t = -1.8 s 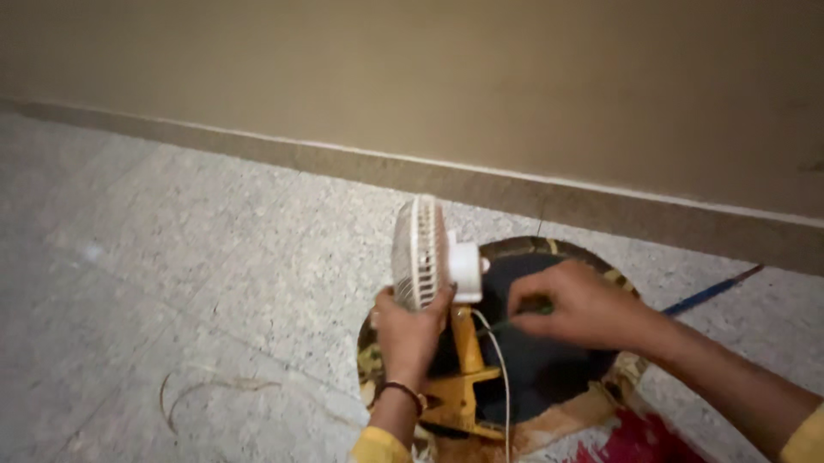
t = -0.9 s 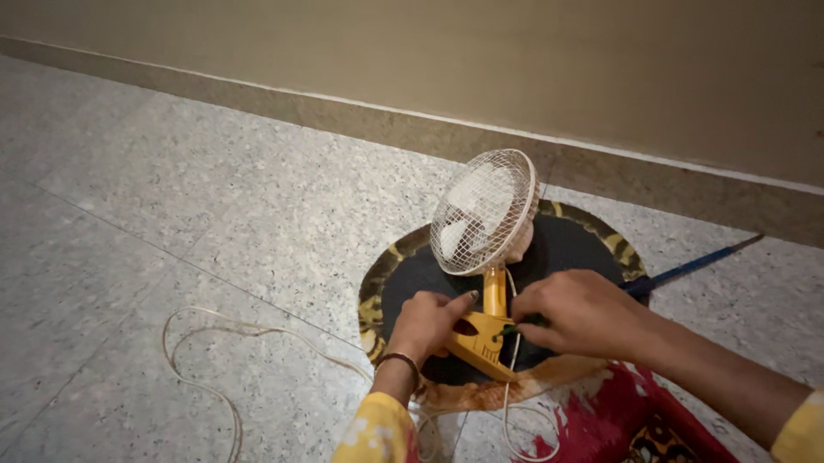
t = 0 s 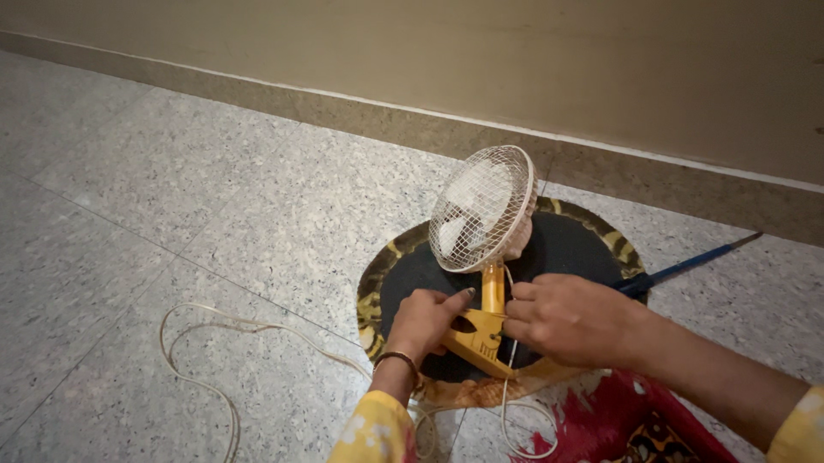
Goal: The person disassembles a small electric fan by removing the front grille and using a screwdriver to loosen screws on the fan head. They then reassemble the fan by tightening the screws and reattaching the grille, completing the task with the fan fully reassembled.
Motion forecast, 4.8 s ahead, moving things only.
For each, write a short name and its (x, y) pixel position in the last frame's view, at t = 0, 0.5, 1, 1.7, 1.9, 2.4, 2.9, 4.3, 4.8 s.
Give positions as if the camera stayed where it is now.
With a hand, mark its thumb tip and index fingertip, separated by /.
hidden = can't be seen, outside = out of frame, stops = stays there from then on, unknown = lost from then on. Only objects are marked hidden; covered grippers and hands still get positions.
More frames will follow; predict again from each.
small green-handled screwdriver: (510, 331) (513, 322) (516, 327) (520, 327) (521, 327) (524, 328) (551, 294) (643, 325) (643, 325)
left hand: (471, 290)/(458, 312) (470, 290)/(462, 313) (471, 289)/(459, 312) (468, 289)/(458, 313) (471, 288)/(460, 314) (472, 286)/(461, 313) (470, 286)/(460, 313) (487, 301)/(477, 315) (478, 345)/(468, 318)
right hand: (526, 333)/(521, 328) (518, 323)/(515, 319) (517, 317)/(522, 318) (532, 336)/(527, 327) (532, 336)/(530, 323) (524, 328)/(535, 334) (547, 301)/(552, 308) (497, 188)/(536, 171) (494, 192)/(523, 169)

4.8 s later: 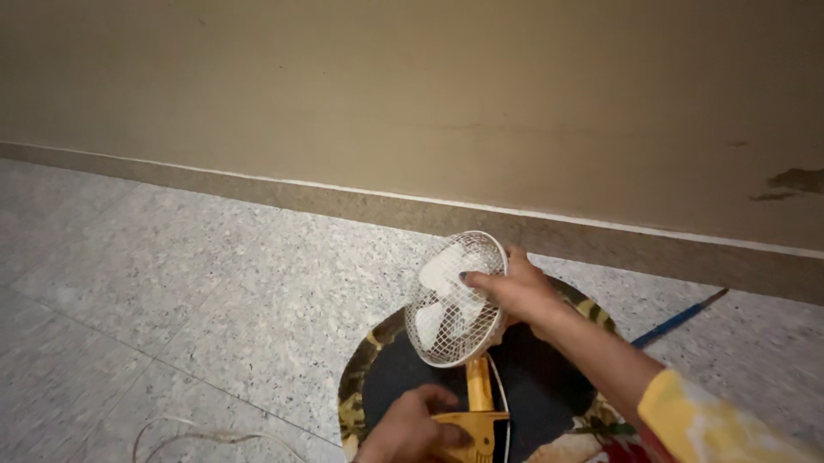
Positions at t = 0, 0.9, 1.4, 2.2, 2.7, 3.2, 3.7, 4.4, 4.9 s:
small white fan with yellow clip base: (461, 319) (389, 289) (406, 305) (433, 299) (427, 282) (424, 276) (426, 282) (427, 285) (428, 277)
white power cord: (232, 437) (232, 437) (232, 437) (232, 437) (232, 437) (232, 437) (511, 371) (549, 406) (428, 421)
left hand: (465, 441)/(455, 406) (382, 350)/(360, 317) (369, 322)/(335, 286) (402, 283)/(375, 264) (396, 256)/(365, 252) (375, 249)/(360, 243) (374, 236)/(366, 235) (361, 237)/(363, 236) (289, 376)/(267, 371)
right hand: (467, 277)/(495, 249) (451, 309)/(431, 219) (484, 319)/(453, 237) (463, 251)/(454, 225) (450, 212)/(457, 196) (509, 232)/(500, 227) (518, 377)/(512, 375) (530, 315)/(533, 306) (515, 376)/(513, 359)

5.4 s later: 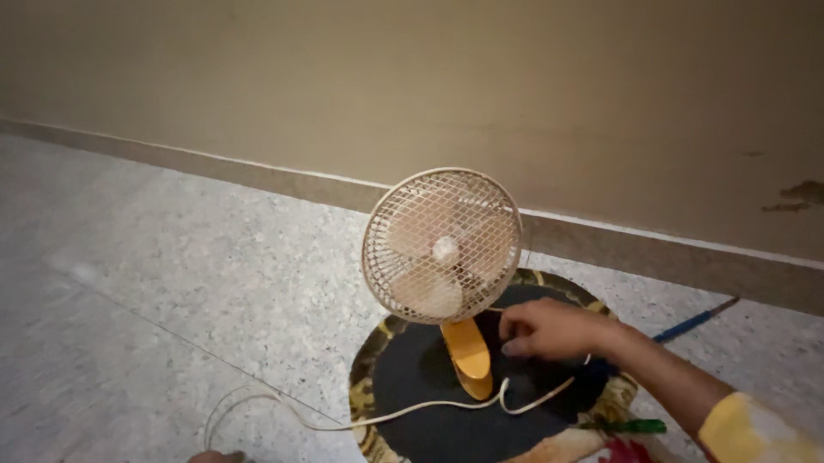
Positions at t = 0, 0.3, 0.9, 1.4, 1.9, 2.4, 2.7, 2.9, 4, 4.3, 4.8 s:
small white fan with yellow clip base: (444, 261) (444, 261) (444, 261) (444, 261) (444, 261) (444, 261) (444, 261) (444, 261) (409, 248) (404, 263) (384, 271)
white power cord: (380, 418) (352, 429) (321, 185) (426, 159) (462, 53) (458, 150) (412, 85) (414, 137) (409, 140) (409, 140) (532, 321)
left hand: (233, 416)/(220, 423) (220, 418)/(211, 424) (304, 302)/(279, 273) (296, 190)/(292, 185) (310, 116)/(323, 118) (338, 205)/(347, 207) (308, 189)/(264, 161) (326, 220)/(298, 250) (358, 204)/(362, 225) (387, 258)/(369, 238) (374, 251)/(361, 228)
right hand: (508, 353)/(507, 339) (509, 348)/(507, 335) (434, 264)/(377, 164) (564, 135)/(554, 129) (618, 55)/(620, 54) (597, 99)/(590, 104) (519, 75)/(520, 53) (484, 174)/(484, 170) (468, 276)/(462, 209) (471, 279)/(451, 201) (540, 358)/(521, 347)

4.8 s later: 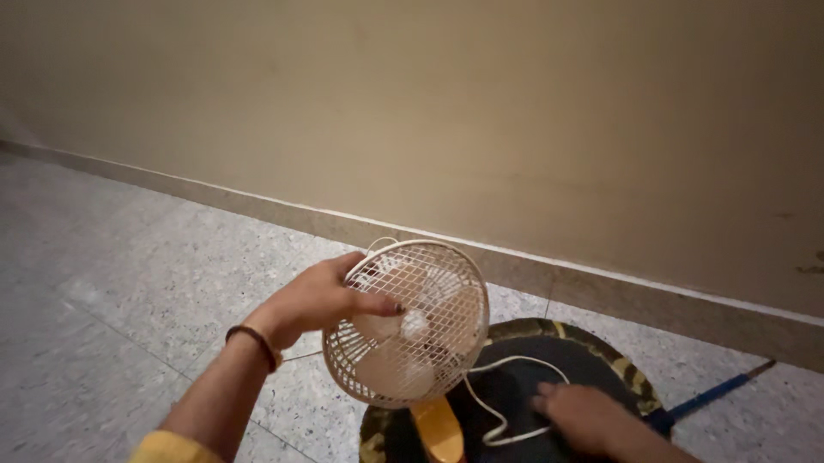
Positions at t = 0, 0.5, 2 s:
small white fan with yellow clip base: (411, 334) (416, 331) (398, 398)
white power cord: (554, 379) (547, 327) (556, 389)
left hand: (397, 305)/(384, 276) (404, 303)/(385, 263) (390, 350)/(368, 282)
right hand: (561, 421)/(540, 406) (539, 315)/(542, 303) (453, 351)/(417, 245)

